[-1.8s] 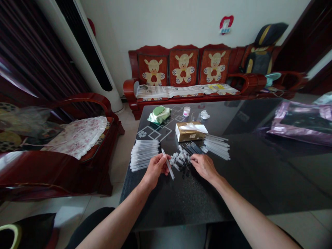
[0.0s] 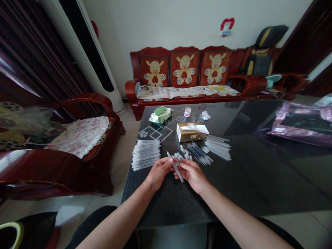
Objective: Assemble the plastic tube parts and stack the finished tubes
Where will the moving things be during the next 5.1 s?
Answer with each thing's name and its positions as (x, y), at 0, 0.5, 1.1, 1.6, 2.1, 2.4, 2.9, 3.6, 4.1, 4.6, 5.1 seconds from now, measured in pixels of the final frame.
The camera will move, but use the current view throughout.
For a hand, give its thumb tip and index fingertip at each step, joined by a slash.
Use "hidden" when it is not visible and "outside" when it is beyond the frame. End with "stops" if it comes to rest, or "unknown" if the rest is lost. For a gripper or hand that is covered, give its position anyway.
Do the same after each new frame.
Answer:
translucent pen barrel: (175, 167) (175, 159) (183, 159) (180, 161) (175, 161) (173, 163) (174, 163) (174, 165) (176, 166) (180, 166) (178, 163)
small translucent pen cap: (176, 160) (172, 162) (167, 156) (169, 159) (164, 156) (164, 157) (166, 158) stops
left hand: (173, 159)/(178, 162) (170, 156)/(173, 159) (169, 157)/(168, 153) (168, 156)/(169, 155) (165, 153)/(165, 154) (164, 153)/(164, 153) (166, 154)/(169, 155) (166, 155)/(169, 159) (168, 156)/(171, 160) (168, 155)/(168, 157) (167, 156)/(166, 157)
right hand: (180, 164)/(179, 163) (181, 164)/(178, 169) (192, 161)/(189, 166) (190, 164)/(188, 168) (186, 167)/(186, 173) (183, 169)/(182, 173) (181, 169)/(182, 174) (182, 167)/(182, 178) (183, 166)/(182, 175) (188, 160)/(182, 167) (188, 165)/(188, 170)

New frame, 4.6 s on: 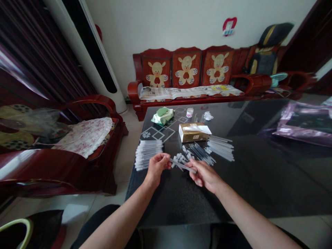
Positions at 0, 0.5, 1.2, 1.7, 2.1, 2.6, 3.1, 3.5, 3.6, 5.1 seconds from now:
translucent pen barrel: (183, 166) (180, 163) (154, 149) hidden hidden hidden hidden hidden hidden hidden
left hand: (171, 155)/(170, 157) (170, 156)/(169, 157) (151, 152)/(153, 150) (151, 153)/(154, 151) (178, 171)/(183, 169) (176, 169)/(180, 169) (171, 168)/(177, 164) (175, 170)/(181, 163) (174, 170)/(180, 163) (173, 157)/(174, 161)
right hand: (190, 160)/(185, 168) (191, 165)/(191, 170) (193, 164)/(192, 167) (206, 155)/(204, 157) (213, 161)/(211, 163) (219, 158)/(218, 160) (198, 165)/(196, 166) (218, 159)/(216, 161) (216, 161)/(216, 163) (226, 154)/(225, 154)

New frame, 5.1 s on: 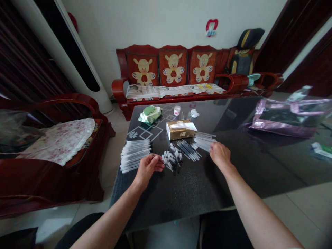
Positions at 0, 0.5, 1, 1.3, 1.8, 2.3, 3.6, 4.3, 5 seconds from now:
thin black ink refill: (157, 158) (157, 159) (166, 169) (170, 172) (165, 159) (170, 155) hidden hidden hidden
translucent pen barrel: hidden hidden (188, 157) (175, 173) (163, 160) (147, 150) (164, 161) (160, 159) (161, 159)
left hand: (160, 156)/(161, 159) (159, 155)/(161, 159) (165, 160)/(167, 166) (166, 161)/(169, 166) (158, 154)/(161, 154) (144, 148)/(143, 145) (162, 158)/(159, 153) (154, 156)/(156, 156) (154, 155)/(156, 155)
right hand: (210, 148)/(210, 149) (209, 152)/(210, 152) (191, 160)/(193, 162) (175, 171)/(178, 173) (174, 165)/(173, 170) (185, 159)/(186, 164) (179, 167)/(180, 171) (189, 155)/(189, 158) (183, 159)/(184, 160)

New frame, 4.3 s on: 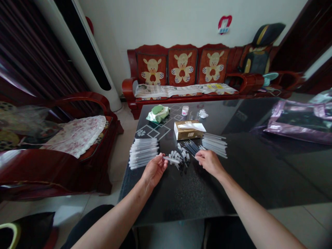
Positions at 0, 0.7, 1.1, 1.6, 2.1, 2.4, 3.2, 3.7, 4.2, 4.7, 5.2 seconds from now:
small black end plug: hidden (190, 160) (183, 162) stops
right hand: (196, 156)/(196, 159) (190, 160)/(191, 161) (183, 165)/(183, 163) (183, 166)/(182, 164) (183, 166)/(183, 163) (182, 167)/(182, 163) (184, 163)/(183, 163) (184, 162)/(183, 162) (185, 160)/(183, 165) (185, 162)/(184, 167) (184, 163)/(184, 165)

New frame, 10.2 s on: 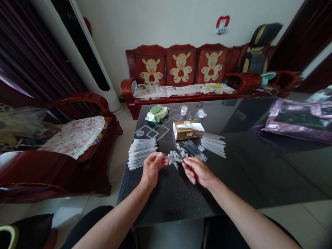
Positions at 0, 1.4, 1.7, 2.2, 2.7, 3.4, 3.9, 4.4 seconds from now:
translucent pen barrel: (172, 158) (187, 146) (171, 155) (163, 157) stops
small translucent pen cap: hidden (168, 158) (175, 165) hidden hidden hidden hidden hidden
left hand: (163, 154)/(163, 156) (168, 159)/(169, 156) (174, 162)/(176, 156) (169, 157)/(171, 159) (169, 157)/(171, 160) stops
right hand: (185, 158)/(185, 168) (196, 150)/(195, 155) (184, 158)/(183, 164) (180, 159)/(177, 169) (177, 165)/(177, 173) (177, 166)/(176, 168) stops

